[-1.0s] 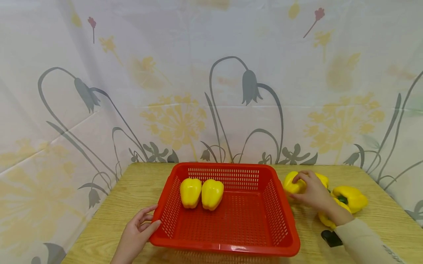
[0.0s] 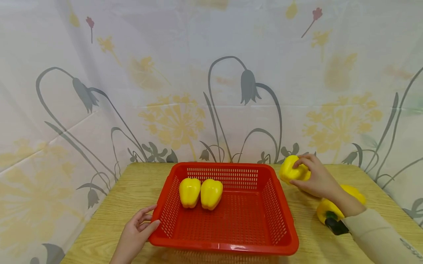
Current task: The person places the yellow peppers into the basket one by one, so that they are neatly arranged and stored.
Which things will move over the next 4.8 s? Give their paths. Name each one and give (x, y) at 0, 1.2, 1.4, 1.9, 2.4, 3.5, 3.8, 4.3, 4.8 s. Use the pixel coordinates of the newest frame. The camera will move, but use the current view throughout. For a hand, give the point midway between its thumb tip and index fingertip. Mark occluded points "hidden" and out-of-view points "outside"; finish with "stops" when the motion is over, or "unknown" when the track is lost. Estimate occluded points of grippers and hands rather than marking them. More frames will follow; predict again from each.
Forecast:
yellow bell pepper: (294, 169) (260, 165) (253, 165) (238, 168) (234, 182) (231, 194) stops
right hand: (293, 176) (264, 172) (257, 172) (242, 174) (237, 186) (232, 197) (232, 195) (229, 187) (234, 186)

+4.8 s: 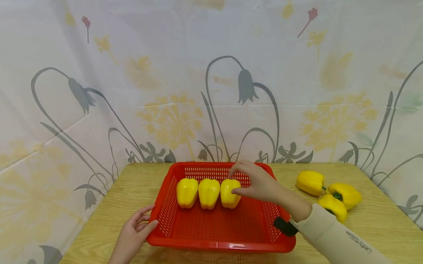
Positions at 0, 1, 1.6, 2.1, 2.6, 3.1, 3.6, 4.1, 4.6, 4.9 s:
yellow bell pepper: (332, 208) (332, 208) (332, 208) (332, 208) (332, 208) (330, 211) (330, 212) (330, 221) stops
right hand: (232, 185) (264, 188) (285, 190) (301, 196) (316, 202) (323, 205) (324, 208) (330, 207) (325, 223) (321, 220)

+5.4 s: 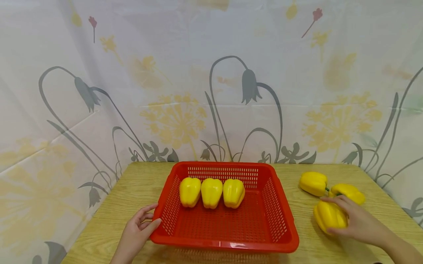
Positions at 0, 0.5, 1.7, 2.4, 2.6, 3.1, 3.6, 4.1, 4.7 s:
yellow bell pepper: (330, 217) (327, 206) (304, 188) (273, 185) (263, 185) (244, 187) (226, 190) (209, 197) (194, 214)
right hand: (323, 214) (319, 205) (294, 186) (266, 183) (257, 184) (238, 186) (220, 190) (204, 196) (189, 213)

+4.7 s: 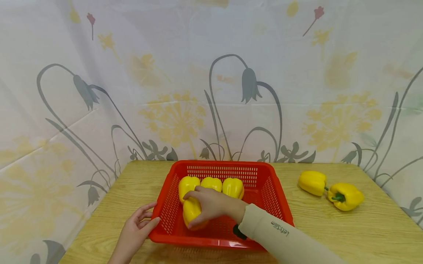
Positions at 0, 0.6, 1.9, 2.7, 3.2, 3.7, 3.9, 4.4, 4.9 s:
yellow bell pepper: (193, 213) (187, 218) stops
right hand: (189, 212) (190, 213) (197, 189) (242, 188) (270, 193) (294, 195) (302, 196) (321, 204) (337, 204)

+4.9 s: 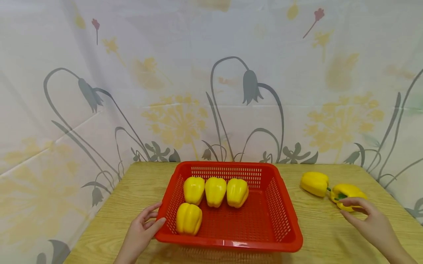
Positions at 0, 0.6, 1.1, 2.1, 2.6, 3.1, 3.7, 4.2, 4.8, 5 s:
yellow bell pepper: (349, 196) (347, 197) (347, 197) (340, 203) (339, 208) (336, 205) (330, 194) (313, 186) (294, 182) (288, 180)
right hand: (340, 205) (348, 195) (348, 192) (343, 197) (341, 205) (338, 203) (333, 192) (318, 188) (300, 183) (294, 181)

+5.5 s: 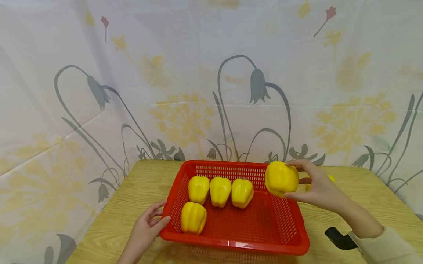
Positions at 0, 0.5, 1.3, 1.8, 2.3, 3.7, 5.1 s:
yellow bell pepper: (282, 179) (264, 178) (239, 181) (227, 191) (221, 209) (218, 221) (218, 221)
right hand: (286, 180) (268, 178) (242, 182) (230, 191) (223, 207) (226, 207) (297, 189)

